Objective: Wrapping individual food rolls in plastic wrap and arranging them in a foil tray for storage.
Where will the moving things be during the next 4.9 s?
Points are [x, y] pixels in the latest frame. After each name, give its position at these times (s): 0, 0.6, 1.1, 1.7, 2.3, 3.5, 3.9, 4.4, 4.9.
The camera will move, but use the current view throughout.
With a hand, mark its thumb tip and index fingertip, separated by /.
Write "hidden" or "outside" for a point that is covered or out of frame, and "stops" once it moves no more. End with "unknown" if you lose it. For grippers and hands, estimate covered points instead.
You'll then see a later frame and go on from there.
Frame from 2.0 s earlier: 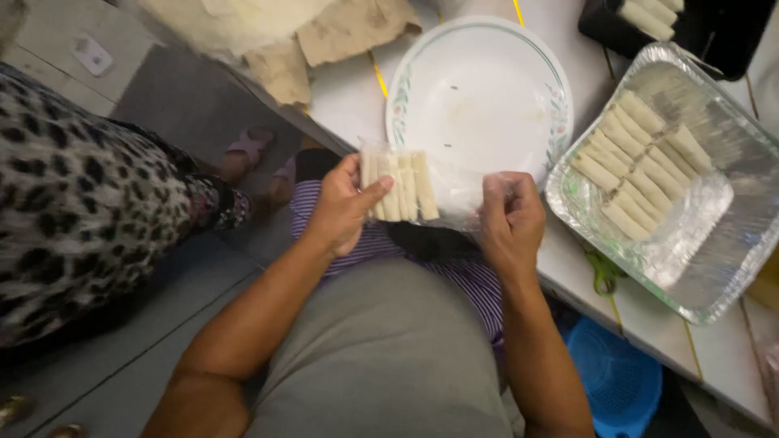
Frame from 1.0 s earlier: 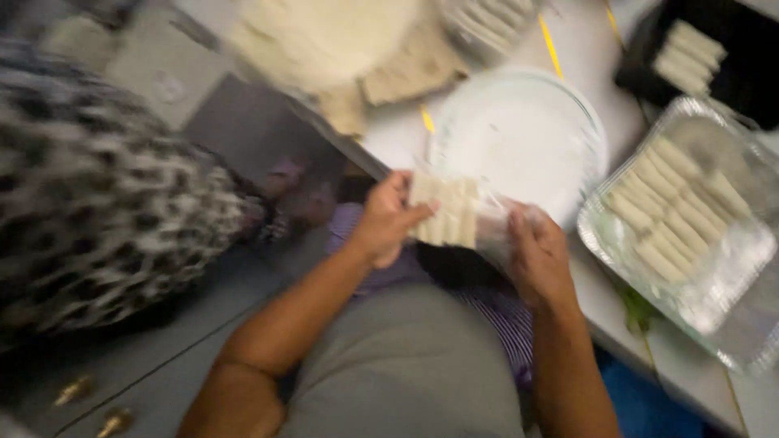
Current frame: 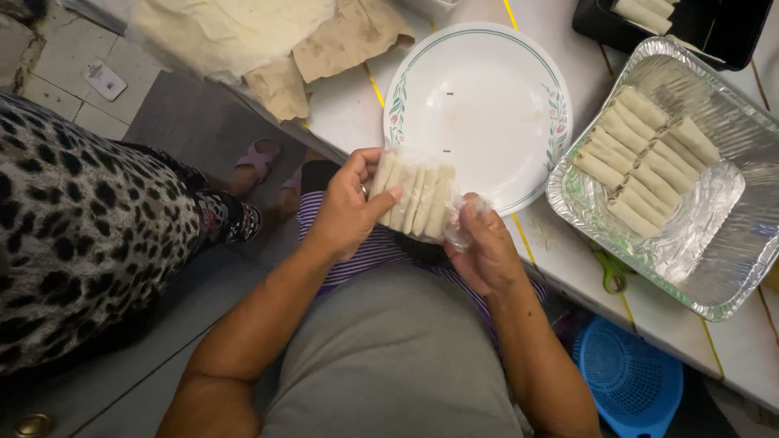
clear plastic wrap: [428, 201] [433, 206] [441, 208] [448, 230] [435, 211] [417, 200] [435, 200] [475, 194] [466, 186]
bunch of spring rolls: [413, 195] [418, 201] [423, 205] [432, 228] [417, 208] [401, 198] [435, 202] [478, 194] [469, 186]
left hand: [401, 189]/[392, 151] [399, 190]/[392, 157] [401, 189]/[402, 166] [409, 193]/[440, 185] [417, 193]/[444, 168] [392, 190]/[424, 155] [426, 194]/[442, 165] [441, 213]/[417, 157] [449, 210]/[431, 160]
right hand: [467, 199]/[455, 208] [460, 217]/[455, 224] [482, 212]/[477, 229] [460, 218]/[455, 240] [456, 210]/[464, 221] [511, 241]/[544, 225] [408, 258]/[449, 187] [520, 204]/[481, 167] [482, 197]/[481, 156]

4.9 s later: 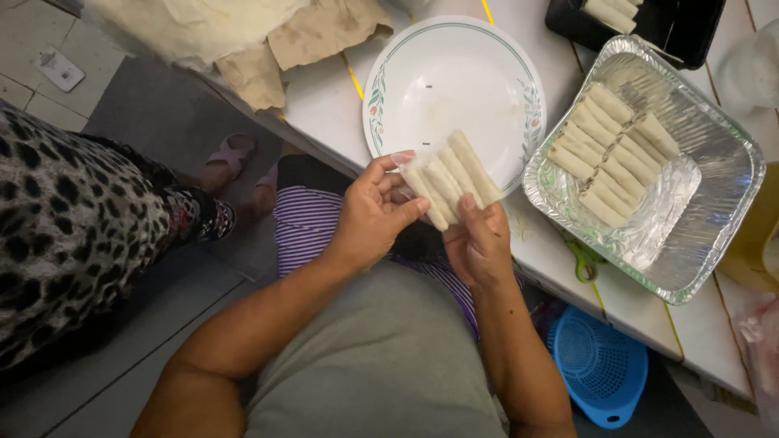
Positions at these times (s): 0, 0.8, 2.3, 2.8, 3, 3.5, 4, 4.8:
clear plastic wrap: [447, 180] [436, 182] [432, 187] [429, 188] [427, 189] [426, 191] [421, 188] [424, 184]
bunch of spring rolls: [449, 180] [441, 182] [437, 188] [433, 188] [431, 189] [430, 191] [424, 188] [426, 184]
left hand: [430, 205]/[411, 155] [428, 192]/[420, 168] [426, 188]/[421, 173] [422, 188]/[416, 174] [424, 191]/[418, 177] [424, 191]/[417, 180] [421, 186]/[411, 173] [421, 186]/[412, 169]
right hand: [462, 191]/[461, 150] [441, 197]/[449, 164] [431, 201]/[449, 176] [438, 202]/[454, 175] [429, 209]/[450, 167] [436, 207]/[453, 175] [433, 210]/[451, 174] [446, 199]/[461, 163]

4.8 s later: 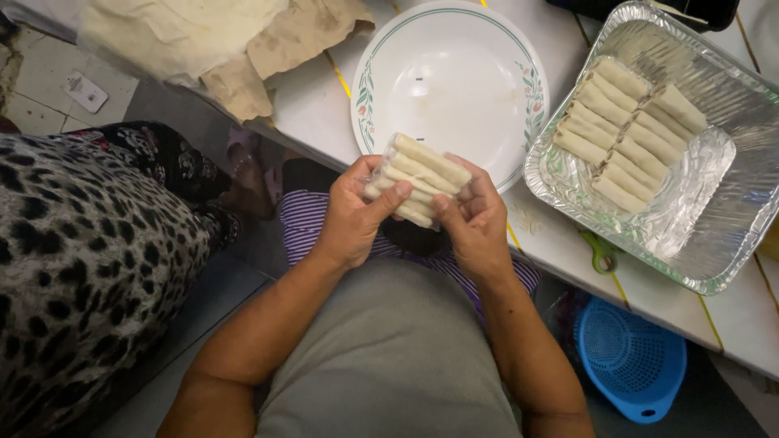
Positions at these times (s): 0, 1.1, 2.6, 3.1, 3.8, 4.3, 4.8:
clear plastic wrap: [414, 181] [444, 148] [445, 158] [435, 164] [414, 130] [424, 127] [407, 131]
bunch of spring rolls: [416, 181] [438, 151] [448, 159] [439, 169] [448, 156] [442, 137] [431, 136]
left hand: [410, 185]/[401, 167] [428, 142]/[427, 127] [428, 121]/[424, 96] [438, 134]/[440, 124] [354, 85]/[349, 77] [372, 97]/[365, 86] [356, 124]/[350, 105]
right hand: [437, 196]/[453, 157] [476, 164]/[485, 129] [461, 167]/[496, 126] [437, 181]/[476, 134] [453, 167]/[465, 158] [466, 143]/[485, 115] [457, 136]/[463, 132]

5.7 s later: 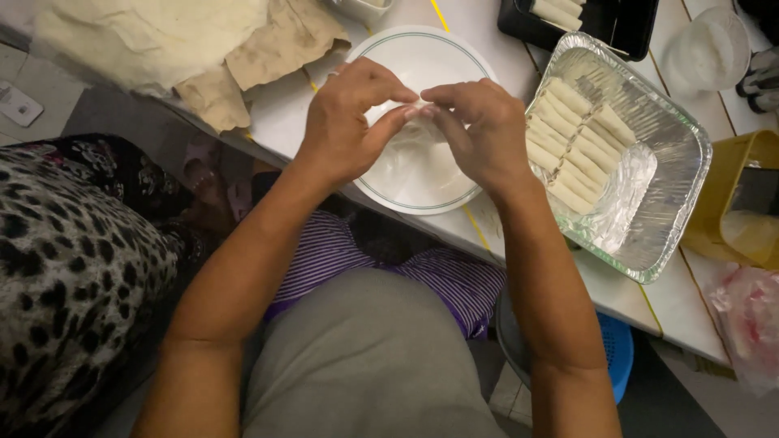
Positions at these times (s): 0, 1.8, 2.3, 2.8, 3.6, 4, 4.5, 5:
clear plastic wrap: [416, 131] [465, 85] [495, 77] [518, 51] [328, 55] [372, 111] [366, 101] [413, 33]
left hand: [415, 108]/[416, 100] [471, 23]/[463, 21] unknown
right hand: [425, 107]/[426, 99] [536, 51]/[538, 57] outside/[632, 5] [562, 6]/[563, 28] [473, 135]/[478, 97] [452, 150]/[444, 117] [454, 151]/[449, 123] [435, 188]/[438, 155]

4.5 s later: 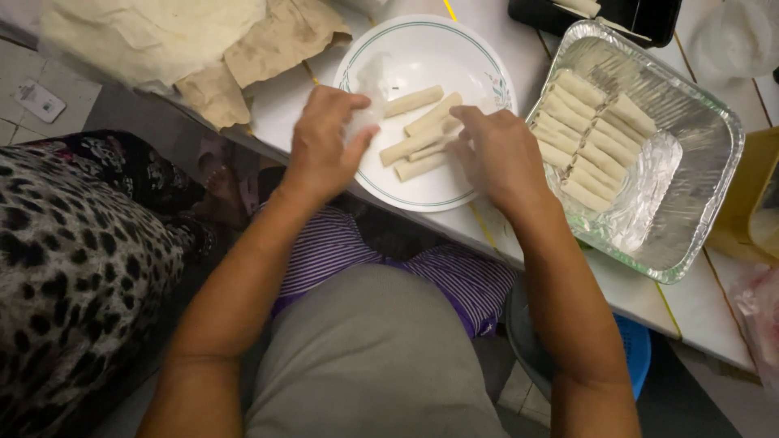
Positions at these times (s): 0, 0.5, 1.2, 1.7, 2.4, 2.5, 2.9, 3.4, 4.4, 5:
clear plastic wrap: [368, 91] [415, 19] [384, 54] [406, 59] [384, 107] [381, 110] hidden hidden [350, 78] [358, 75]
thin pale sticks: [427, 152] [427, 152] [427, 152] [427, 152] [423, 153] [423, 159] [416, 166] [425, 168] hidden hidden
left hand: [375, 130]/[367, 105] [382, 65]/[405, 44] [382, 87]/[384, 64] [413, 146]/[422, 122] [384, 157]/[381, 125] [379, 163]/[378, 134] [371, 130]/[365, 132] [341, 114]/[340, 120] [342, 98]/[333, 83] [347, 100]/[339, 86]
right hand: [459, 143]/[454, 114] [439, 180]/[442, 146] [414, 184]/[437, 137] [555, 201]/[581, 175] [439, 188]/[450, 153] [436, 188]/[446, 156] [424, 191]/[431, 170] [415, 183]/[438, 152] [419, 186]/[428, 170] [418, 182]/[423, 170]

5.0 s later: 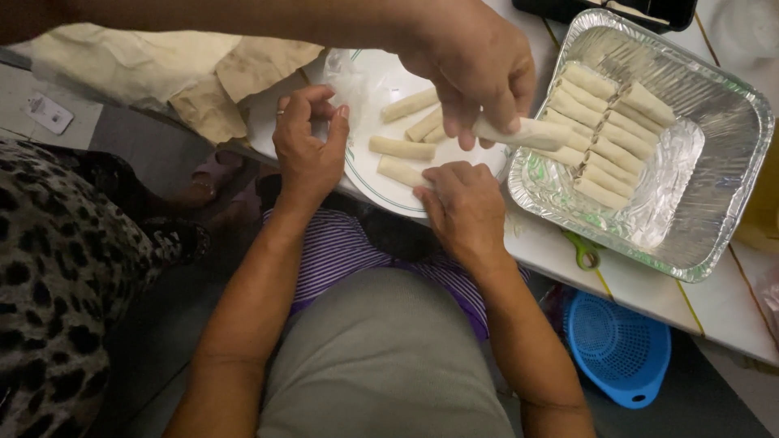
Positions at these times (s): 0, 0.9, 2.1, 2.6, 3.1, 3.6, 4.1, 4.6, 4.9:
pair of spring rolls: [428, 127] [428, 127] [428, 127] [426, 125] [435, 128] [443, 122] [454, 116] [717, 135] [698, 148]
thin pale sticks: hidden [490, 230] [669, 163] hidden hidden hidden hidden hidden hidden
left hand: [343, 109]/[334, 96] [342, 116]/[336, 103] [365, 113]/[348, 72] [383, 138]/[382, 99] stops
right hand: [421, 188]/[426, 175] [487, 262]/[503, 245] [630, 155]/[649, 133] [447, 128]/[436, 96] [441, 139]/[455, 131] [444, 139]/[455, 123] [447, 140]/[453, 104] [692, 149]/[730, 135] [684, 157]/[719, 146]

